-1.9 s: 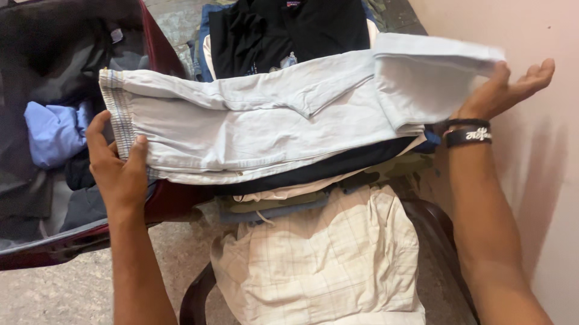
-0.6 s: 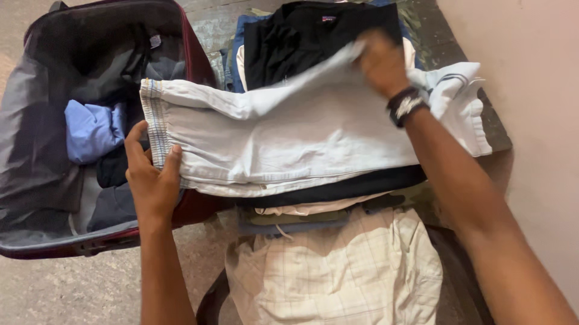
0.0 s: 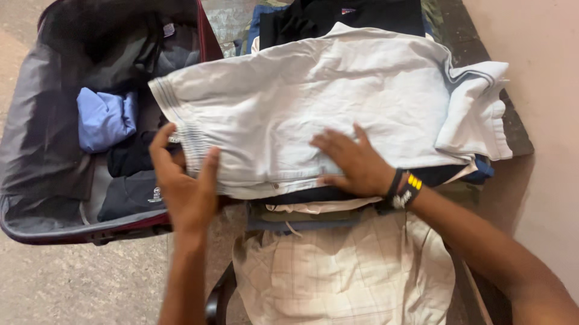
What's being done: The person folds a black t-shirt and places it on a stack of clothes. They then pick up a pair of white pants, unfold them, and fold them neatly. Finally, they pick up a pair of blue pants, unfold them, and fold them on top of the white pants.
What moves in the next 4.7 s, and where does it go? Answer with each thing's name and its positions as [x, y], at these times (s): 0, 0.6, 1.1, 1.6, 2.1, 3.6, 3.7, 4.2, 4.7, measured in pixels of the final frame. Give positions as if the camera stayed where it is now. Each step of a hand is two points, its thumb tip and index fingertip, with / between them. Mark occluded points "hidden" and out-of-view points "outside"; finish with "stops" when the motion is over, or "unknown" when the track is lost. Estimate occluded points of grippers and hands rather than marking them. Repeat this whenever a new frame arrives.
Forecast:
white drawstring pants: [330, 113] [407, 137] [398, 284] [332, 103] [346, 104] [353, 108] [359, 112] [339, 146] [341, 144]
left hand: [221, 147]/[173, 120] [323, 186]/[255, 170] [28, 57]/outside [201, 6]/outside [336, 191]/[316, 184] [306, 195]/[307, 183] [268, 191]/[276, 170] [236, 231]/[238, 226] [244, 199]/[241, 209]
right hand: [320, 177]/[316, 134] [406, 154]/[401, 142] unknown

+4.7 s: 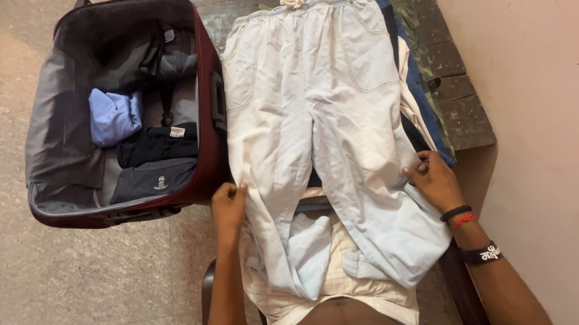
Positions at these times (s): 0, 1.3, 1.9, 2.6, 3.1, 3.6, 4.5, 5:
white drawstring pants: [326, 135] [335, 220] [334, 216] stops
left hand: [243, 186]/[240, 195] [251, 189]/[236, 185] [304, 141]/[299, 131] [302, 143]/[312, 128] [301, 144]/[312, 129] [307, 145]/[312, 135] [302, 142]/[310, 134] [303, 143]/[306, 140]
right hand: [406, 171]/[422, 159] [412, 171]/[424, 157] [319, 144]/[318, 128] [328, 121]/[324, 119] [327, 126]/[321, 121] [313, 128]/[314, 123] [336, 115]/[328, 122] [318, 135]/[315, 129]

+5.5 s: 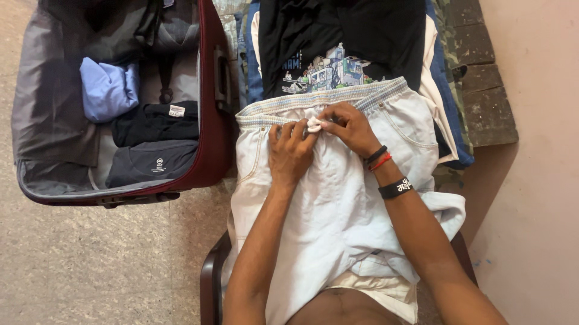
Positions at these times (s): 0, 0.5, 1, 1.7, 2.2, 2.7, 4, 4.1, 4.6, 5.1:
right hand: [323, 125]/[323, 118] [332, 113]/[331, 116] [381, 98]/[376, 99] [353, 106]/[353, 97] [386, 102]/[381, 96] [404, 91]/[415, 80] [334, 123]/[338, 119] [330, 128]/[334, 121] [340, 123]/[346, 119] [332, 125]/[335, 121]

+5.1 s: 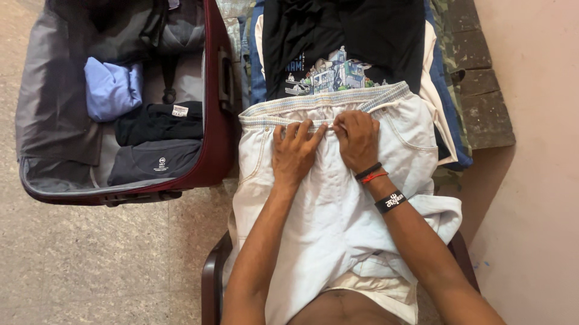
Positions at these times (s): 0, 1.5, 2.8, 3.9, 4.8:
white drawstring pants: [335, 214] [335, 216] [336, 216] [332, 219] [339, 126]
left hand: [310, 136]/[323, 122] [308, 136]/[322, 121] [315, 124]/[312, 127] [240, 190]/[224, 182] [156, 13]/outside
right hand: [335, 126]/[338, 123] [339, 125]/[347, 119] [328, 134]/[333, 132] [426, 133]/[441, 133] [507, 25]/[531, 19]

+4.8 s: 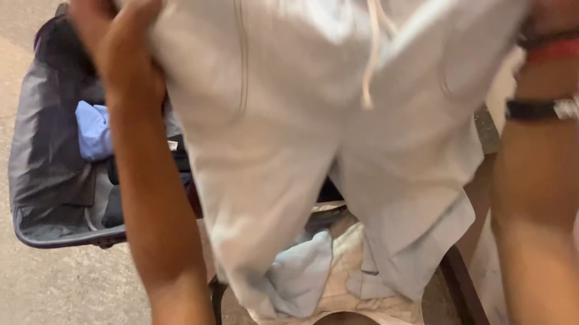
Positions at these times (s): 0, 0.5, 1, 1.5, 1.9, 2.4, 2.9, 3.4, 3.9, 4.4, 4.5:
white drawstring pants: [335, 126] [341, 107] [351, 116] [348, 123] [343, 117] [347, 121] [350, 124] [352, 125] [351, 130] [360, 141] [370, 138]
left hand: [146, 30]/[131, 7] [281, 187]/[266, 150] [276, 228]/[251, 205] [408, 243]/[398, 232] [393, 239]/[374, 223] [389, 236]/[394, 225] [397, 275]/[380, 219] [403, 321]/[418, 310] outside outside [383, 295]/[421, 281]
right hand: [500, 12]/[524, 4] [423, 163]/[437, 128] [454, 209]/[466, 213] [479, 241]/[461, 218] [447, 237]/[444, 225] [461, 251]/[452, 224] [490, 254]/[483, 234] [502, 297]/[506, 257] [514, 306]/[518, 297] outside/[564, 316] outside

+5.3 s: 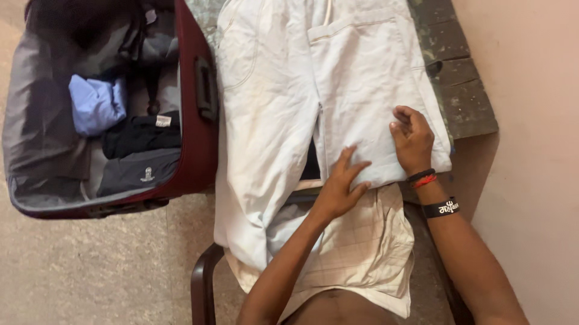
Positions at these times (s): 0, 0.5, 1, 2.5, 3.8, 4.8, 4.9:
white drawstring pants: [317, 99] [325, 110] [315, 118] [297, 137] [322, 102] [325, 99] [326, 97]
left hand: [365, 185]/[365, 160] [245, 216]/[220, 206] [229, 223]/[212, 211] [188, 210]/[204, 203] [258, 185]/[243, 154] [273, 195]/[262, 165] [289, 192]/[277, 158]
right hand: [393, 124]/[399, 109] [358, 155]/[358, 144] [281, 218]/[280, 211] [353, 194]/[325, 189] [308, 218]/[309, 214] [301, 158]/[308, 140] [300, 113]/[304, 95]

